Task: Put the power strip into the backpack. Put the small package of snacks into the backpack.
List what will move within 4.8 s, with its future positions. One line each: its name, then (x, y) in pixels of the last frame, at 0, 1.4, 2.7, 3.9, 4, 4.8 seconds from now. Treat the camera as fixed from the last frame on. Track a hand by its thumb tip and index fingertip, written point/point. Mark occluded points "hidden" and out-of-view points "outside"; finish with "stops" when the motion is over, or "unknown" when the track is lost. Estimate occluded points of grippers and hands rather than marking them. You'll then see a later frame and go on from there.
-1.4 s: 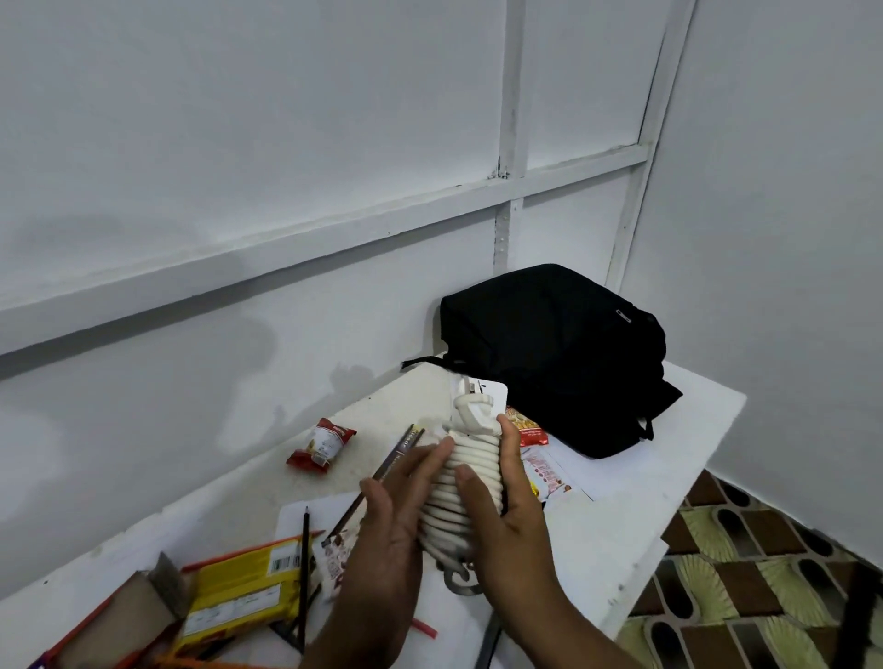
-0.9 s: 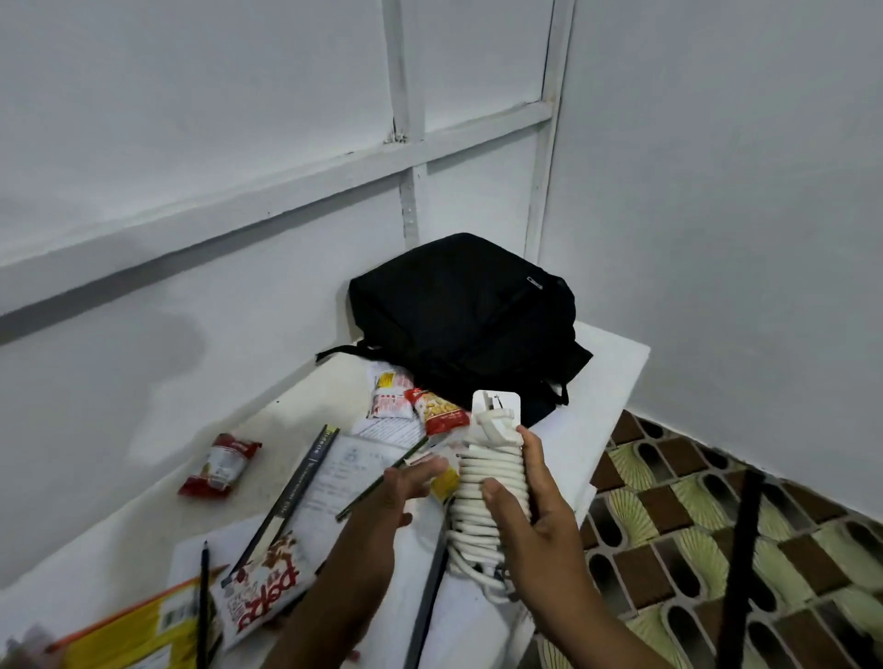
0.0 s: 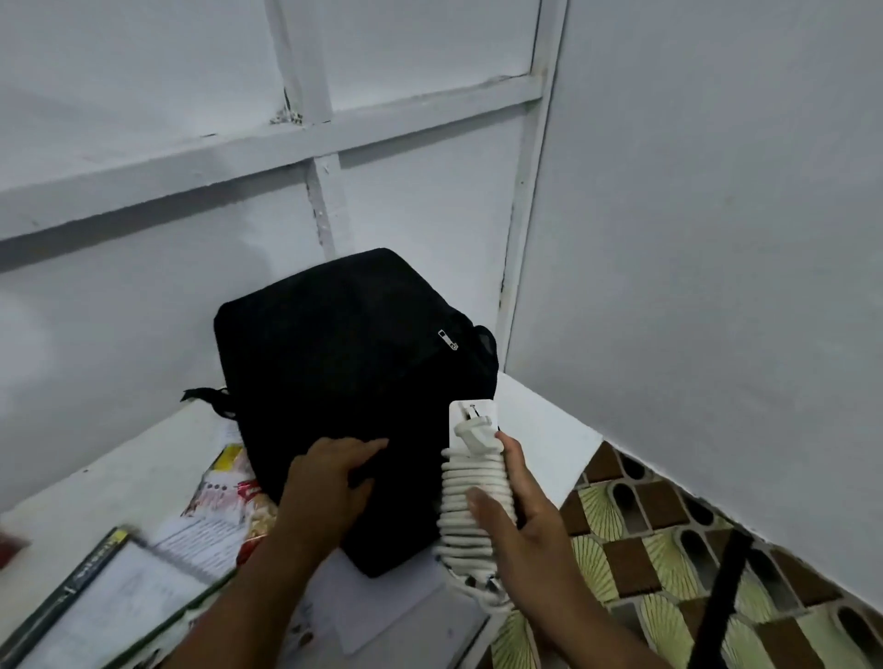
white power strip with wrapped cord: (473, 499) (405, 449) (348, 405) (362, 401) (367, 406) hidden
black backpack: (356, 393) (378, 384) (405, 383) (403, 375) (403, 380) (396, 390)
left hand: (372, 479)/(387, 444) (293, 332)/(289, 288) (313, 341)/(310, 299) (341, 360)/(341, 325) (353, 375)/(350, 343) (289, 520)/(312, 505)
right hand: (470, 490)/(488, 428) (387, 431)/(387, 379) (338, 425)/(353, 403) (341, 433)/(347, 390) (365, 447)/(360, 398) (351, 479)/(348, 458)

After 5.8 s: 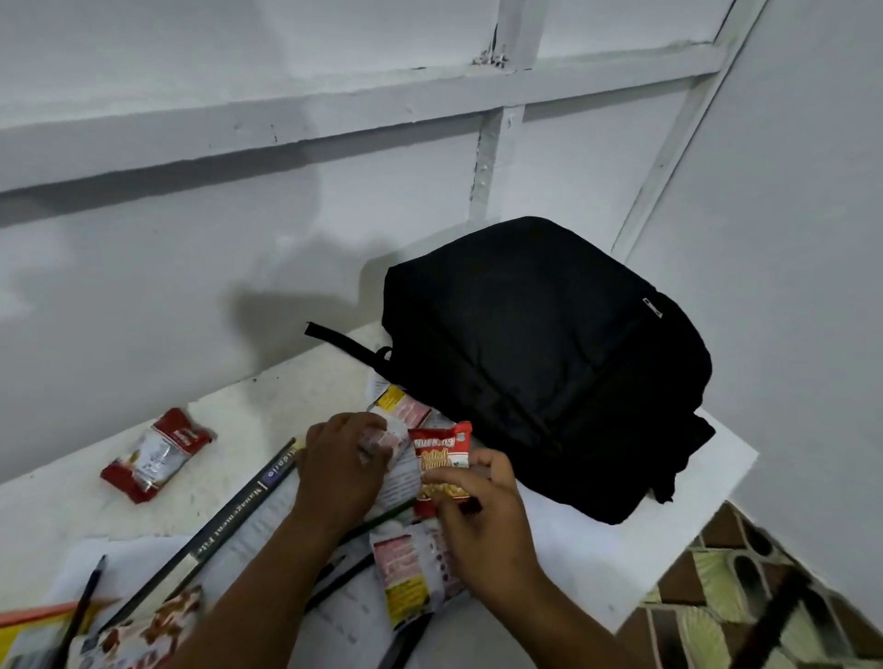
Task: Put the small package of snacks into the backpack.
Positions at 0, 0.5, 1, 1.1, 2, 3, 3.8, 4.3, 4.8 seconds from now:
black backpack: (549, 359) (549, 359) (549, 359) (549, 359) (579, 361) (594, 362) (584, 366) (576, 360) (581, 367)
red salted peanuts packet: (443, 468) (559, 466) (696, 372) (721, 348) (736, 353) (645, 324) (732, 281) stops
pink, white and yellow snack packet: (393, 419) (410, 409) (515, 312) (524, 290) (504, 285) (504, 285) (500, 287) (494, 281) (624, 260)
left hand: (389, 446)/(384, 426) (397, 446)/(403, 409) (520, 331)/(502, 297) (533, 309)/(517, 276) (593, 351)/(598, 331) (600, 308)/(597, 296) (586, 322)/(590, 308) (581, 326)/(585, 315) (561, 277)/(571, 269)
right hand: (441, 493)/(423, 480) (536, 496)/(540, 479) (657, 404)/(655, 389) (677, 379)/(675, 363) (683, 385)/(685, 355) (582, 351)/(572, 331) (533, 267)/(517, 262) (519, 285)/(507, 267) (656, 254)/(663, 228)

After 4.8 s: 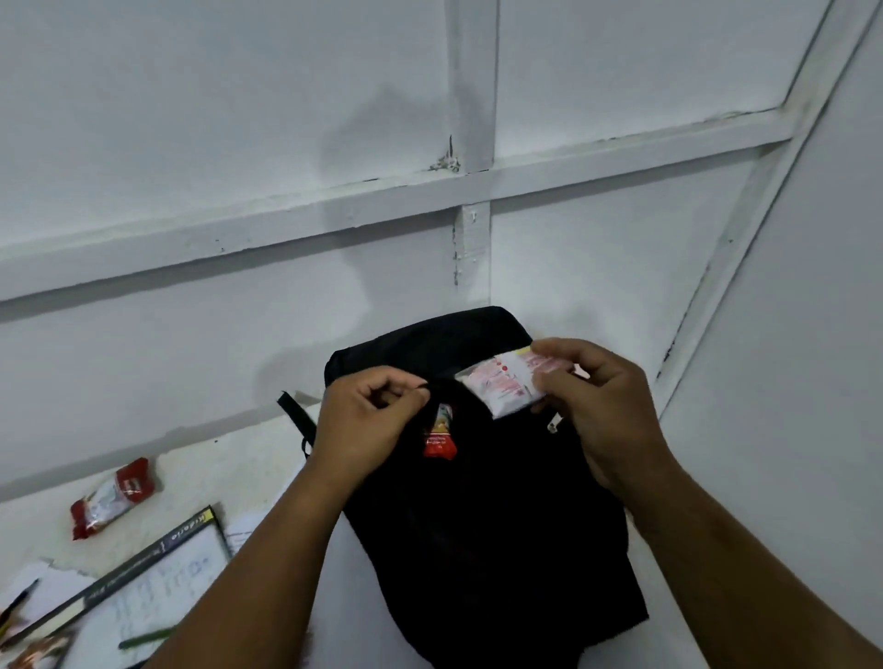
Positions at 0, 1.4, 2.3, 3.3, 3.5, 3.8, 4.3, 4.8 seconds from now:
black backpack: (483, 490) (484, 492) (466, 481) stops
pink, white and yellow snack packet: (513, 379) (467, 454) (469, 470) stops
pink, white and yellow snack packet: hidden hidden outside outside outside (215, 644) (521, 578) (602, 518)
white Popo snack packet with red lettering: (39, 654) (39, 654) (39, 654) outside (13, 667) (122, 590) (403, 397) (484, 386)
left hand: (425, 394)/(429, 389) (430, 441)/(438, 427) outside outside/(5, 668) outside/(3, 655) (123, 603)/(114, 569) (403, 400)/(394, 375) (485, 391)/(469, 367)
right hand: (536, 380)/(530, 354) (473, 493)/(454, 456) outside outside outside (297, 630)/(279, 617) (556, 569)/(540, 556) (605, 532)/(593, 510)

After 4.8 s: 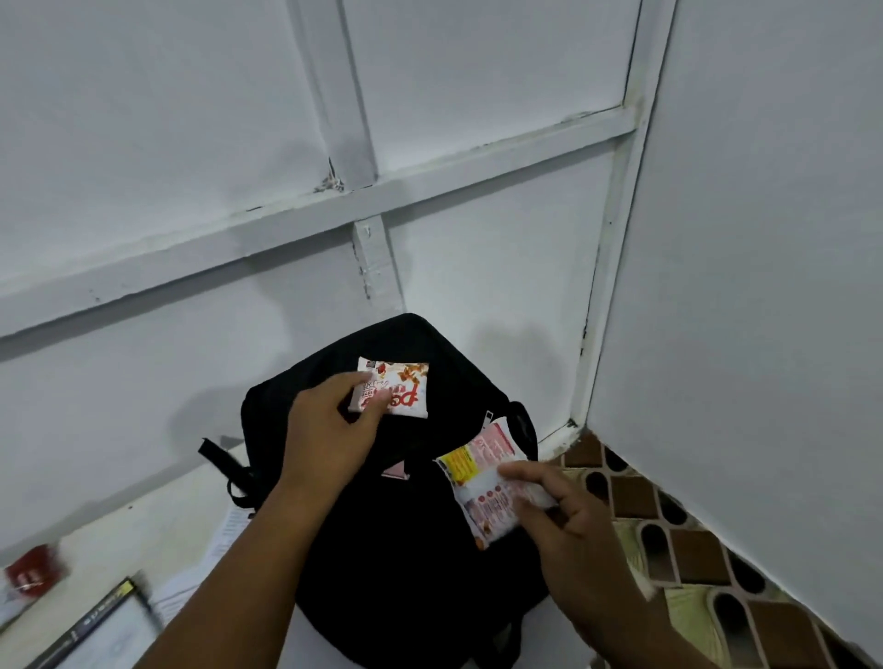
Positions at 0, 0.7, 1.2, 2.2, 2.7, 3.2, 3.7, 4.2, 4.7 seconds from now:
pink, white and yellow snack packet: (493, 480) (406, 461) (361, 450) (349, 462) (349, 462) (355, 463) (360, 464) (363, 464) (368, 456)
white Popo snack packet with red lettering: (390, 388) (382, 374) (382, 374) (377, 384) (418, 456) (367, 442) (371, 424) (382, 420) (382, 408)
left hand: (391, 392)/(376, 372) (365, 413)/(374, 409) (356, 408)/(363, 406) (362, 431)/(371, 425) (345, 383)/(354, 390) (350, 378)/(359, 385) (350, 383)/(358, 388) stops
right hand: (515, 497)/(497, 478) (424, 487)/(421, 453) (380, 456)/(370, 440) (386, 387)/(393, 359) (435, 455)/(432, 418) (392, 459)/(375, 420) (362, 437)/(352, 405) (388, 449)/(387, 433) (391, 455)/(379, 437)

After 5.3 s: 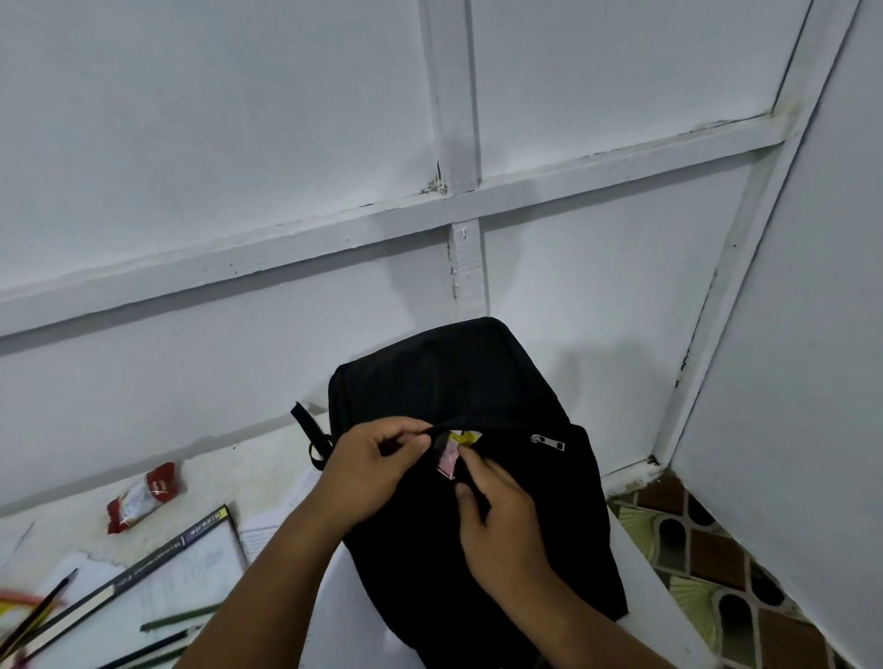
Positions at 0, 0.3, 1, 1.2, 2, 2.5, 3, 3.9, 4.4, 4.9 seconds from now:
black backpack: (472, 483) (462, 450) (462, 450) (462, 450) (462, 450) (462, 450) (462, 450) (462, 450) (462, 450) (468, 477)
red and silver snack packet: (143, 497) (143, 497) (143, 497) (143, 497) (54, 551) (46, 590) (121, 574) (552, 541) (528, 505) (468, 466)
white Popo snack packet with red lettering: hidden hidden outside outside outside outside outside (442, 383) (450, 376) (450, 376)
left hand: (426, 437)/(440, 427) (388, 482)/(397, 460) outside outside outside outside outside (420, 362)/(415, 349) (464, 453)/(449, 414) (441, 413)/(445, 413)
right hand: (461, 484)/(455, 437) (434, 502)/(414, 480) (96, 598)/(67, 576) (98, 545)/(100, 511) (47, 567)/(42, 554) (42, 622)/(20, 599) (126, 603)/(93, 590) (549, 564)/(547, 536) (541, 519)/(532, 490) (488, 470)/(497, 466)

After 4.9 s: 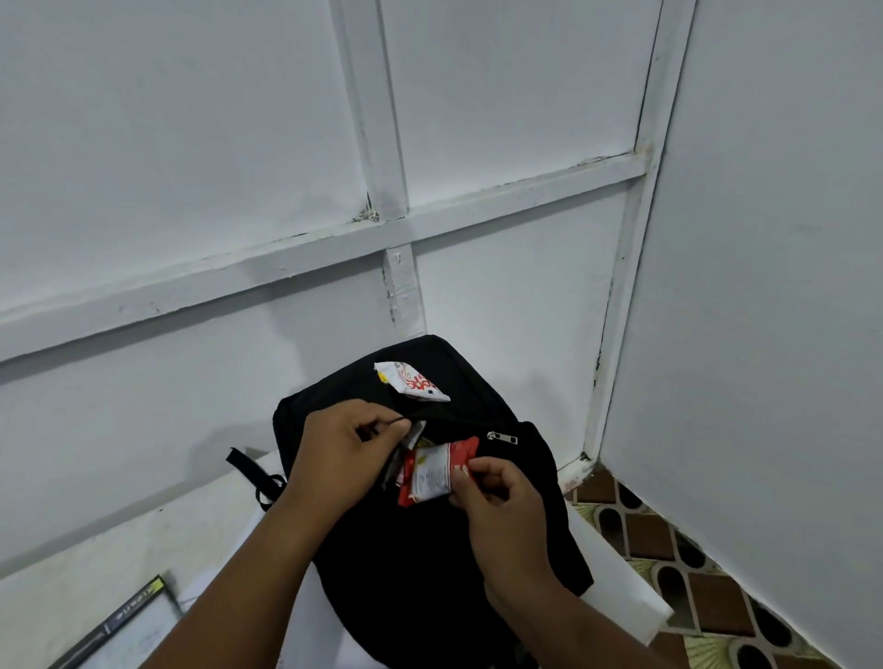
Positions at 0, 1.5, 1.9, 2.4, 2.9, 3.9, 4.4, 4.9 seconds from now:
red and silver snack packet: (437, 470) hidden (401, 441) (401, 441) hidden hidden hidden hidden
white Popo snack packet with red lettering: (410, 381) (404, 379) (442, 394) (425, 465) (412, 444) (438, 453) (438, 453) hidden
left hand: (404, 424)/(409, 422) (398, 439)/(407, 434) (392, 417)/(401, 419) (389, 381)/(397, 383) (390, 397)/(398, 395) (359, 501)/(376, 466) outside outside
right hand: (455, 472)/(463, 467) (429, 380)/(416, 389) (452, 384)/(448, 374) (436, 470)/(434, 448) (407, 453)/(410, 439) (402, 502)/(380, 496) outside outside

